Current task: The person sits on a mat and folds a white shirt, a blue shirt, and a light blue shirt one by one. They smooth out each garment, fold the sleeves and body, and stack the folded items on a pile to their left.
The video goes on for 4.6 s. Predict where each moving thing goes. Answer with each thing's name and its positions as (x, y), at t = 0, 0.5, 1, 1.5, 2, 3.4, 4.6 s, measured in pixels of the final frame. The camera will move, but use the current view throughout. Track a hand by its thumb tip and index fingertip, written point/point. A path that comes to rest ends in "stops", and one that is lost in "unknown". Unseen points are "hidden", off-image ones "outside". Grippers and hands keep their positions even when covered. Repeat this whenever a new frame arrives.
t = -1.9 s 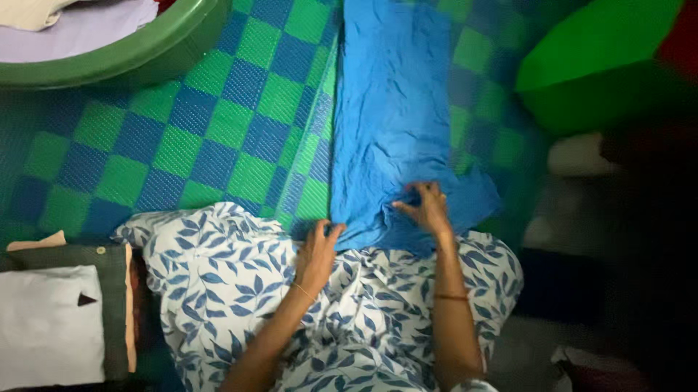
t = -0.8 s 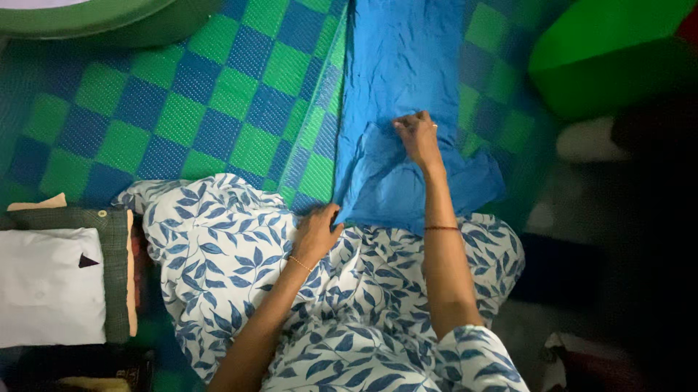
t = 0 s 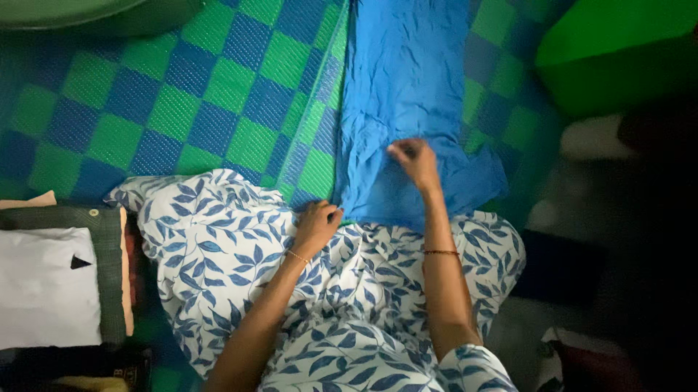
left hand: (341, 212)/(335, 213) (340, 214)/(328, 215) (339, 212)/(330, 214) (341, 215)/(331, 218) (341, 217)/(329, 216) (340, 221)/(331, 215) (348, 178)/(335, 160)
right hand: (394, 145)/(399, 141) (386, 147)/(402, 148) (407, 145)/(400, 121) (374, 113)/(377, 107) (394, 151)/(403, 145) (371, 128)/(379, 118) (471, 159)/(484, 152)

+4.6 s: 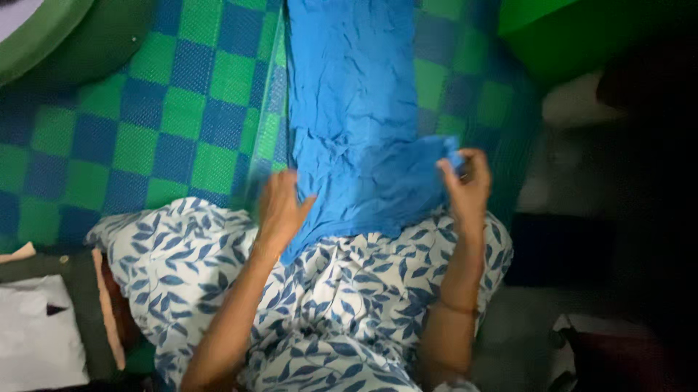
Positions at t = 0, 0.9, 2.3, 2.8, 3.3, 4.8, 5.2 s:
bright blue shirt: (356, 125) (323, 107) (328, 119) (328, 109) (325, 126) (331, 154) (335, 152)
left hand: (317, 196)/(302, 179) (314, 10)/(309, 3) (310, 155)/(300, 140) (358, 123)/(351, 121) (340, 120)/(330, 106) (328, 170)/(329, 151) (332, 166)/(329, 142)
right hand: (439, 165)/(451, 157) (305, 231)/(297, 223) (360, 162)/(356, 151) (352, 174)/(357, 156) (352, 207)/(365, 197) (355, 49)/(344, 30) (355, 52)/(364, 45)

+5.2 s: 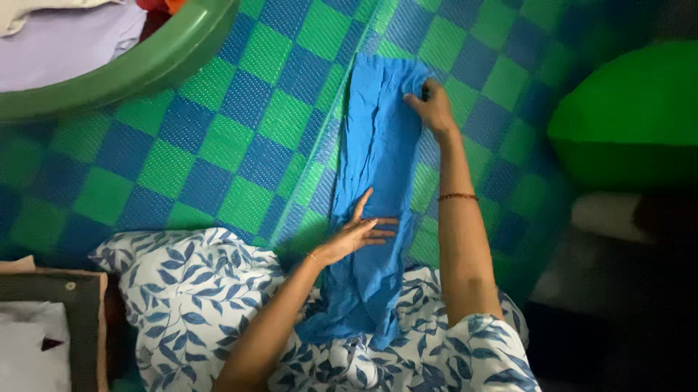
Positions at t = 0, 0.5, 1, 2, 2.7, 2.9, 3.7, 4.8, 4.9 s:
bright blue shirt: (373, 196) (368, 238) (364, 222) (373, 257) (377, 192) (378, 188) (386, 192) (397, 238) (385, 272)
left hand: (374, 218)/(370, 188) (334, 194)/(333, 169) (346, 170)/(340, 147) (333, 302)/(348, 298) (353, 179)/(354, 173) (363, 163)/(357, 160) (366, 170)/(352, 144) (376, 231)/(370, 210) (364, 261)/(363, 236)
right hand: (409, 96)/(418, 91) (412, 214)/(415, 201) (410, 166)/(409, 159) (401, 314)/(396, 299) (406, 177)/(400, 164) (406, 173)/(396, 163) (407, 164)/(422, 143) (420, 236)/(425, 209) (416, 262)/(418, 228)

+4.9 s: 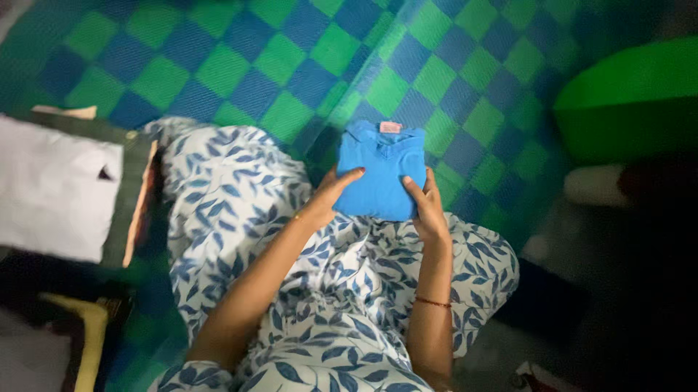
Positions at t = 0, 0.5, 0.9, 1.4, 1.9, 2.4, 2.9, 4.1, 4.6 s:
bright blue shirt: (381, 172) (142, 263) outside outside outside outside stops
pale light blue shirt: hidden hidden hidden hidden hidden outside outside (358, 187) (352, 185)
left hand: (362, 170)/(362, 160) (108, 353)/(93, 312) outside outside outside (224, 180)/(257, 164) (281, 139)/(298, 135) (320, 179)/(316, 168) (311, 173)/(303, 163)
right hand: (406, 178)/(411, 160) (181, 270)/(168, 215) outside outside (142, 293)/(132, 285) (284, 177)/(277, 171) outside (377, 234)/(381, 220) (360, 202)/(371, 185)

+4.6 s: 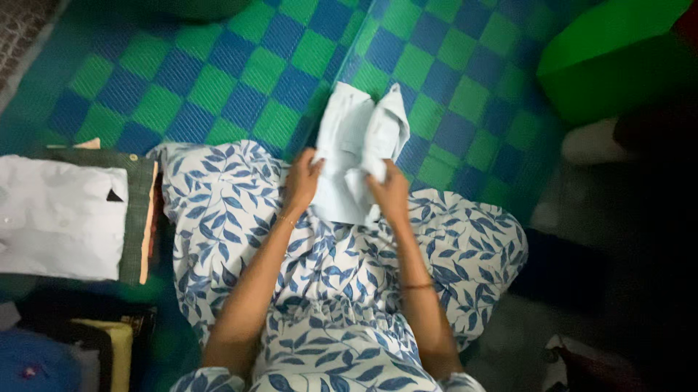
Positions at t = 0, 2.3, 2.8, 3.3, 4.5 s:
pale light blue shirt: (358, 155) outside (467, 15) (547, 47) (400, 80)
left hand: (321, 160)/(312, 152) outside outside outside (329, 175)/(311, 161)

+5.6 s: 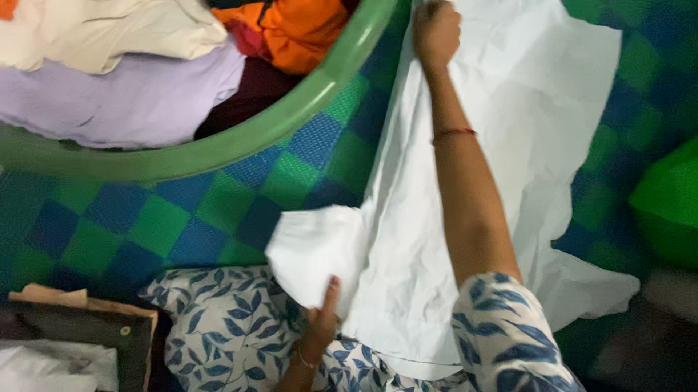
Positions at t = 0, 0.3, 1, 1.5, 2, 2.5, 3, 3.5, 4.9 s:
pale light blue shirt: (469, 185) (471, 198) (449, 230) (450, 245) (450, 246) (469, 278) (485, 260) (459, 271) (438, 213)
left hand: (324, 304)/(330, 278) (383, 296)/(385, 271) (376, 315)/(358, 295) (366, 321)/(352, 305) (372, 335)/(351, 306) (408, 373)/(395, 335) (385, 331)/(377, 322) (374, 343)/(358, 323) (390, 283)/(385, 271)
right hand: (427, 6)/(432, 13) (528, 23)/(524, 19) (473, 282)/(509, 276) (495, 278)/(529, 288) (509, 286)/(524, 282) (512, 297)/(524, 273) (438, 252)/(428, 223) (521, 279)/(552, 267) (530, 123)/(549, 135)

